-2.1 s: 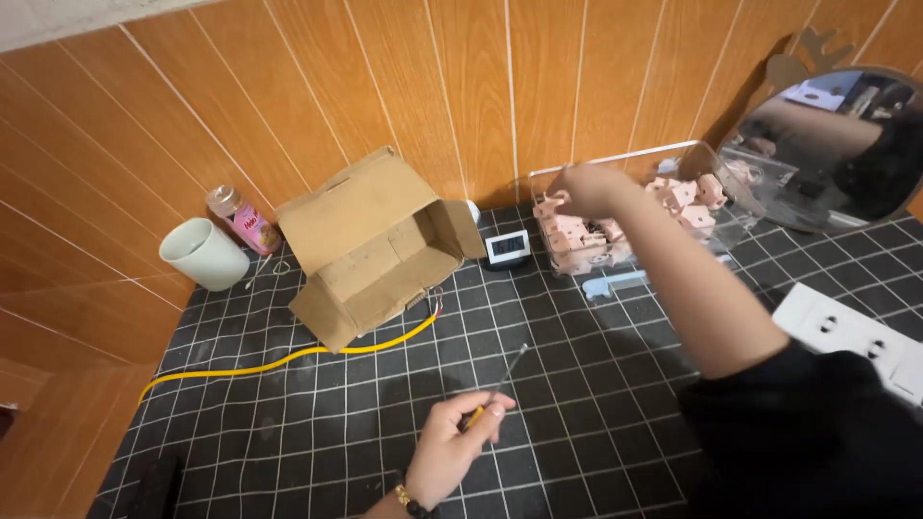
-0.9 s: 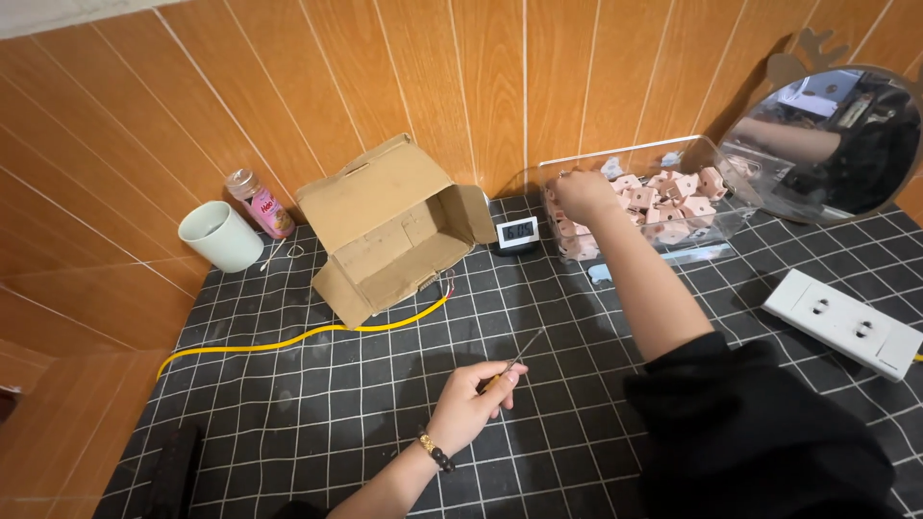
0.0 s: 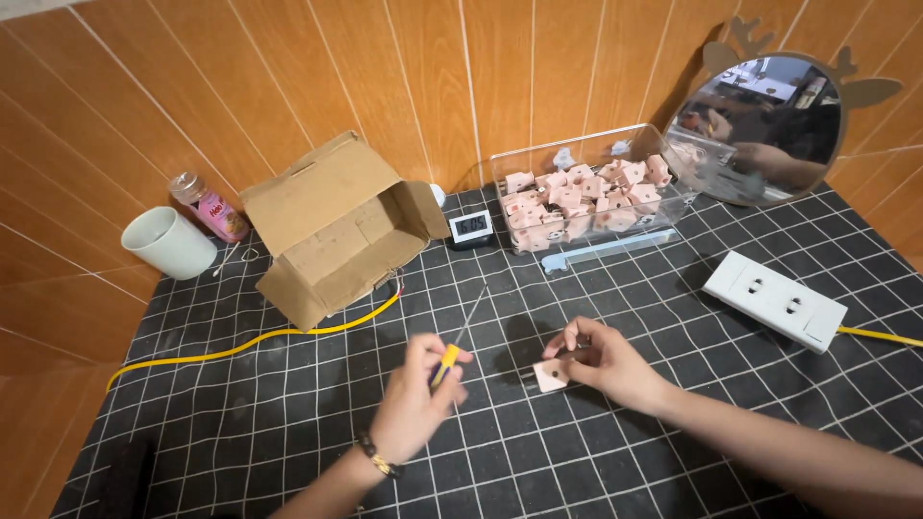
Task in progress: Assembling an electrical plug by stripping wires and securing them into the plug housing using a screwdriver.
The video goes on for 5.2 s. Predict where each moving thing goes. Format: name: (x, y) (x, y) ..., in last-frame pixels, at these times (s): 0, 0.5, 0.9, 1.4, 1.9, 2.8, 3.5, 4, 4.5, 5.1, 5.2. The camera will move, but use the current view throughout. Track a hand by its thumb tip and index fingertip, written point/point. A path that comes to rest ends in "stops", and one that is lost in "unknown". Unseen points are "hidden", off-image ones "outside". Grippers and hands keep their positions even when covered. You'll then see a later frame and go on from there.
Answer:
yellow and blue screwdriver: (453, 350) (445, 358) (419, 334) (416, 337) (444, 344) (465, 341) (437, 362) (468, 361) (447, 376) (429, 370) (444, 372)
left hand: (456, 373)/(442, 352) (455, 361)/(460, 333) (431, 336)/(432, 322) (431, 333)/(433, 328) (447, 351)/(446, 335) (468, 360)/(469, 344) (445, 361)/(444, 357) (475, 372)/(472, 359) (457, 372)/(452, 371) (447, 360)/(440, 364) (462, 367)/(453, 364)
right hand: (566, 368)/(573, 354) (542, 423)/(522, 390) (543, 423)/(519, 398) stops

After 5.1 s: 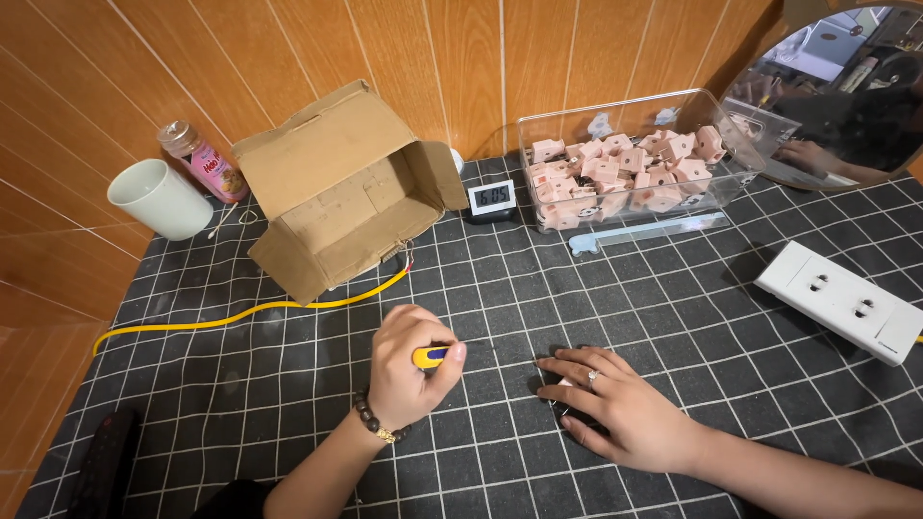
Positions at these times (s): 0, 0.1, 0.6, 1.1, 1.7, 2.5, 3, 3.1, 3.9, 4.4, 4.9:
yellow and blue screwdriver: (440, 355) (457, 358) (482, 336) (494, 339) (518, 360) (512, 363) (519, 370) (518, 371) (522, 361) (512, 361) (506, 363)
pink plug housing half: (565, 382) (565, 382) (567, 382) (609, 321) (613, 344) (602, 339) (604, 339) (605, 340) (614, 335) (601, 339) (597, 339)
left hand: (462, 344)/(453, 348) (478, 353)/(468, 349) (480, 360)/(480, 331) (498, 344)/(502, 325) (514, 372)/(516, 346) (508, 374)/(525, 354) (515, 384)/(530, 360) (508, 382)/(529, 358) (505, 375)/(521, 347) (495, 355)/(509, 351) (488, 346)/(504, 349)
right hand: (566, 426)/(540, 396) (567, 426)/(542, 395) (566, 408)/(553, 365) (634, 306)/(589, 282) (605, 361)/(586, 335) (622, 344)/(582, 316) (614, 344)/(584, 324) (614, 348)/(584, 323) (615, 359)/(601, 304) (603, 359)/(588, 314) (601, 360)/(590, 312)

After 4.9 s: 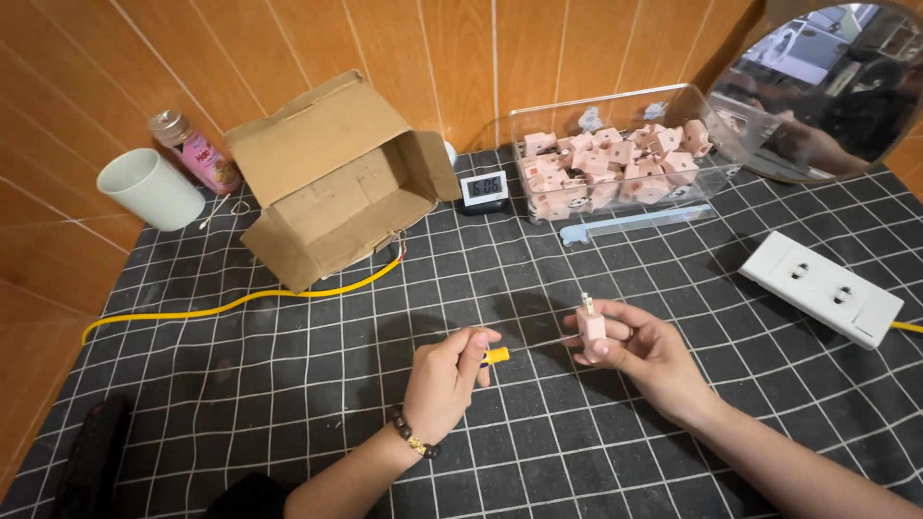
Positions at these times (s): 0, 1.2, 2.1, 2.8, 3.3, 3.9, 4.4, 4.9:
pink plug housing half: (591, 330) (594, 334) (598, 330) (598, 330) (615, 329) (601, 321) (612, 317) (669, 290)
pink plug housing half: hidden hidden hidden hidden hidden (613, 332) (633, 320) (595, 310)
left hand: (484, 338)/(499, 341) (511, 368)/(503, 333) (503, 360)/(508, 331) (502, 364)/(511, 336) (501, 357)/(509, 349) stops
right hand: (596, 351)/(584, 304) (597, 351)/(583, 310) (598, 340)/(586, 307) (597, 342)/(583, 308) (611, 329)/(596, 303) (617, 330)/(584, 305) (605, 327)/(600, 308) (647, 303)/(635, 267)

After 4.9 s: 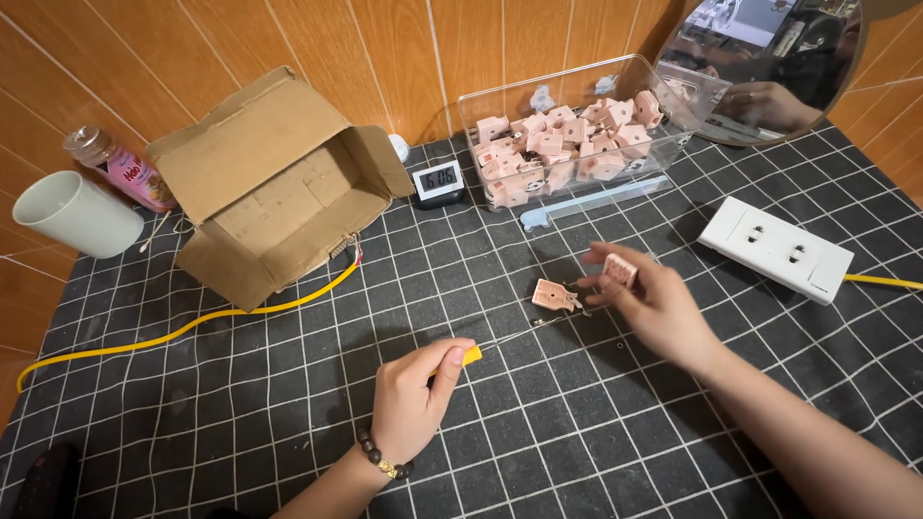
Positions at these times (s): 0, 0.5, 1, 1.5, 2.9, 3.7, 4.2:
pink plug housing half: (554, 296) (554, 296) (549, 299) (594, 259) (590, 264) (621, 248) (621, 248)
left hand: (461, 351)/(468, 344) (461, 351)/(469, 344) (463, 351)/(471, 344) (463, 352)/(471, 345) (463, 353)/(471, 346) (464, 355)/(472, 348) (481, 376)/(478, 343)
right hand: (605, 283)/(591, 247) (613, 262)/(640, 218) (562, 321)/(564, 294) (602, 279)/(613, 261) (607, 284)/(607, 249) (585, 311)/(589, 291) (587, 305)/(577, 308)

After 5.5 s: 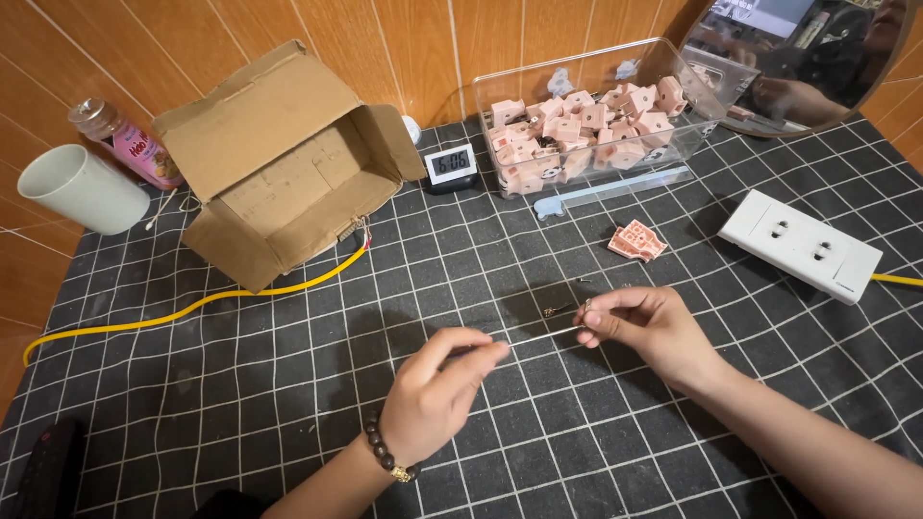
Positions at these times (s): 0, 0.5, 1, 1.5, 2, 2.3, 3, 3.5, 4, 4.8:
yellow and blue screwdriver: (499, 347) (494, 354) (497, 349) (496, 349) (487, 340) (489, 343) (494, 345) (482, 339) (486, 342) (478, 334)
metal plug prong: (584, 316) (582, 317) (583, 313) (583, 314) (590, 307) (589, 307) (584, 317) hidden hidden (590, 280)
left hand: (485, 368)/(505, 348) (480, 348)/(493, 343) (503, 366)/(500, 334) (491, 362)/(499, 335) (488, 352)/(482, 323) (489, 353)/(490, 336) (487, 356)/(496, 336) (468, 338)/(480, 332) (473, 341)/(484, 337) (462, 331)/(480, 330)
right hand: (591, 322)/(581, 317) (591, 324)/(581, 318) (595, 320)/(583, 313) (594, 323)/(583, 317) (599, 310)/(589, 310) (597, 311)/(588, 310) (591, 328)/(584, 321) (606, 313)/(599, 299) (586, 346)/(565, 323) (585, 350)/(570, 338)

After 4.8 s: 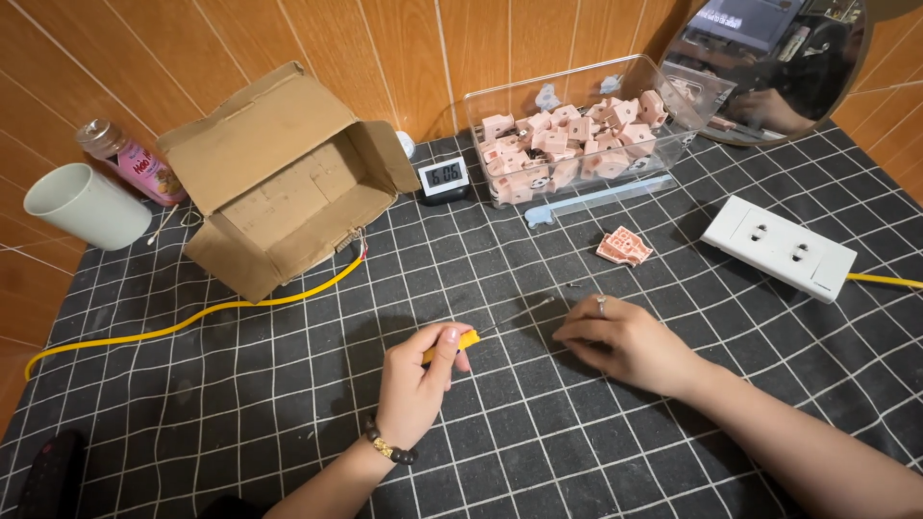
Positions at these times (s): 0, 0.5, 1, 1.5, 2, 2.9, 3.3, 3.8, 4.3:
yellow and blue screwdriver: (470, 337) (473, 341) (482, 350) (479, 351) (483, 352) (482, 353) (484, 355) (464, 341) (468, 343)
left hand: (455, 334)/(473, 333) (475, 352)/(476, 336) (481, 363)/(484, 342) (478, 368)/(495, 352) (471, 352)/(479, 328) (485, 367)/(480, 332) (472, 352)/(481, 343) (465, 351)/(466, 328) (335, 288)/(326, 279)
right hand: (574, 351)/(560, 339) (569, 352)/(542, 340) (581, 317)/(566, 312) (580, 325)/(567, 321) (576, 332)/(564, 323) (577, 328)/(566, 320) (577, 326)/(567, 320) (578, 320)/(567, 309) (573, 329)/(568, 312)

